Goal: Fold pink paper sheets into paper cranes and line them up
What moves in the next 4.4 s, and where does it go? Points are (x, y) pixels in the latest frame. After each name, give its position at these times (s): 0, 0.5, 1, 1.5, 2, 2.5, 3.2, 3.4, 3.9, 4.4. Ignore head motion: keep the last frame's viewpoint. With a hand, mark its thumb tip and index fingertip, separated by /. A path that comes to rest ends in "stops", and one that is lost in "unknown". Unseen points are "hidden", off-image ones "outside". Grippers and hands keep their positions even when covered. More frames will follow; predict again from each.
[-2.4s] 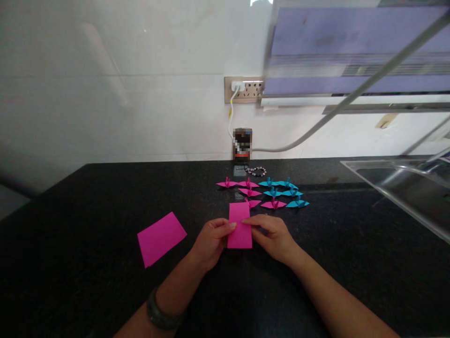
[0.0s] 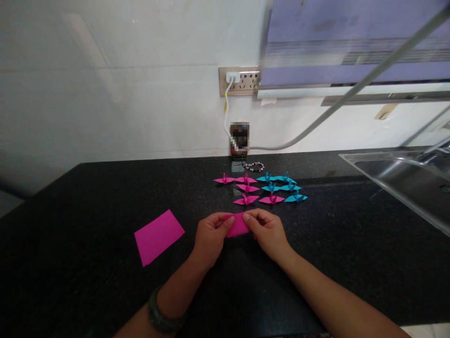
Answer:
folded pink paper sheet: (238, 224) (239, 235) (239, 238) (236, 232) (235, 227) (238, 229) (229, 226) (234, 228) stops
left hand: (236, 220)/(236, 216) (238, 225)/(240, 229) (236, 228)/(239, 234) (232, 223)/(234, 227) (231, 220)/(233, 223) (235, 221)/(236, 223) (224, 214)/(227, 217) (228, 217)/(231, 221) (234, 219)/(233, 223) (232, 219)/(233, 223)
right hand: (246, 216)/(243, 221) (244, 222)/(245, 228) (241, 226)/(240, 229) (245, 225)/(247, 230) (243, 222)/(245, 227) (246, 223)/(250, 231) (248, 214)/(249, 221) (243, 219)/(242, 225) (244, 220)/(246, 228) (242, 221)/(243, 229)

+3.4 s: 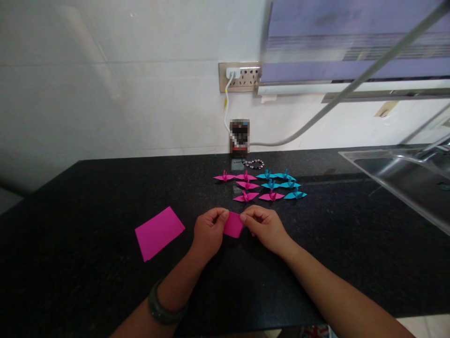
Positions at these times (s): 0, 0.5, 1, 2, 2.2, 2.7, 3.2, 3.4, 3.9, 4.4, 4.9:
folded pink paper sheet: (233, 224) (235, 226) (234, 226) (238, 232) (237, 231) (219, 211) (234, 216) (239, 219) (233, 227) stops
left hand: (228, 213)/(231, 218) (233, 216)/(233, 220) (232, 216)/(233, 219) (235, 221)/(238, 225) (234, 219)/(236, 222) (216, 206)/(218, 205) (226, 209)/(231, 214) (228, 210)/(236, 210) (231, 217)/(235, 211) (231, 219)/(232, 223) (231, 217)/(233, 215)
right hand: (243, 215)/(242, 221) (243, 216)/(246, 224) (241, 218)/(243, 225) (242, 218)/(244, 224) (241, 216)/(246, 228) (242, 217)/(241, 224) (244, 213)/(244, 222) (246, 212)/(246, 222) (242, 215)/(241, 226) (239, 227)/(234, 217) (244, 216)/(237, 213)

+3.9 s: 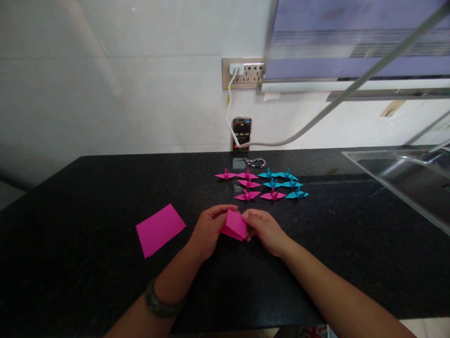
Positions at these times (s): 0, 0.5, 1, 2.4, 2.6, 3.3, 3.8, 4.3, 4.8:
folded pink paper sheet: (235, 225) (235, 225) (234, 224) (226, 225) (228, 228) (230, 227) (231, 226) (230, 226) (229, 236)
left hand: (233, 216)/(237, 209) (233, 217)/(234, 222) (233, 216)/(235, 214) (229, 210)/(228, 210) (233, 214)/(231, 213) (233, 215)/(236, 214) (232, 214)/(236, 216) (234, 213)/(236, 216) (235, 220)/(235, 224)
right hand: (244, 213)/(243, 225) (240, 225)/(236, 215) (246, 215)/(239, 212) (238, 235)/(228, 217) (240, 224)/(236, 215) (240, 217)/(240, 221) (240, 218)/(241, 222) (240, 218)/(240, 222) (239, 224)/(239, 229)

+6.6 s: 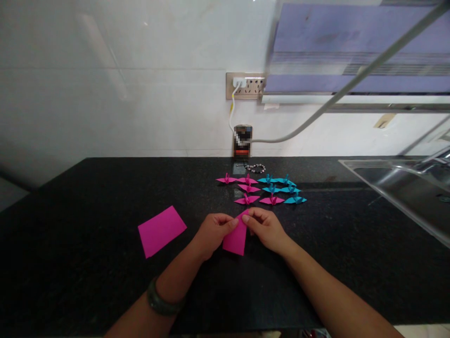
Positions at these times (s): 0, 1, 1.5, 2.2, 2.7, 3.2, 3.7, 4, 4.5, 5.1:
folded pink paper sheet: (236, 235) (238, 237) (234, 220) (229, 226) stops
left hand: (240, 220)/(240, 227) (241, 218)/(244, 231) (238, 220)/(239, 218) (231, 215)/(234, 216) (232, 216)/(235, 215) (230, 216)/(233, 217) (231, 218)/(232, 218) (230, 218)/(231, 216) (230, 217)/(231, 217) (232, 215)/(229, 218)
right hand: (244, 218)/(242, 222) (246, 218)/(242, 219) (251, 212)/(250, 214) (244, 224)/(234, 214) (246, 218)/(237, 214) (244, 230)/(232, 220) (247, 233)/(234, 227) (244, 236)/(235, 229) (245, 235)/(236, 232) (246, 214)/(241, 223)

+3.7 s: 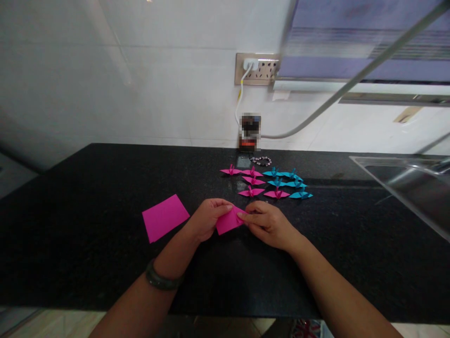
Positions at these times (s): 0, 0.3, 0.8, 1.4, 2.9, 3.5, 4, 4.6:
folded pink paper sheet: (230, 220) (230, 219) (231, 219) (233, 218) (240, 225) (238, 228) stops
left hand: (235, 209)/(236, 208) (234, 209)/(235, 207) (233, 208)/(234, 208) (236, 205)/(232, 209) (242, 207)/(248, 217) (244, 215)/(246, 220) stops
right hand: (250, 224)/(237, 218) (247, 227)/(238, 220) (248, 226)/(239, 223) (250, 205)/(244, 214) (249, 209)/(245, 208) stops

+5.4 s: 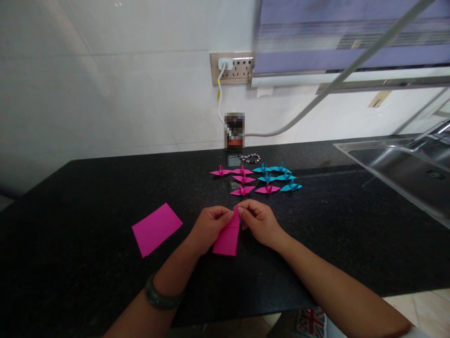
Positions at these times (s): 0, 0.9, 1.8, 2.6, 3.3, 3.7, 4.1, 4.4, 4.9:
folded pink paper sheet: (228, 234) (231, 237) (228, 238) (226, 217) (226, 222) (225, 219) (221, 215) (229, 203) (228, 204)
left hand: (235, 213)/(235, 220) (236, 215)/(240, 220) (235, 217)/(235, 223) (228, 212)/(229, 212) (227, 215)/(227, 216) (225, 213)/(224, 214) (222, 209)/(221, 211) (222, 202)/(221, 199) (228, 207)/(223, 190)
right hand: (239, 210)/(235, 212) (235, 213)/(237, 213) (247, 199)/(241, 209) (238, 215)/(238, 221) (240, 217)/(239, 222) (242, 209)/(246, 218) (248, 207)/(247, 212) (243, 208)/(242, 209) (233, 221)/(233, 212)

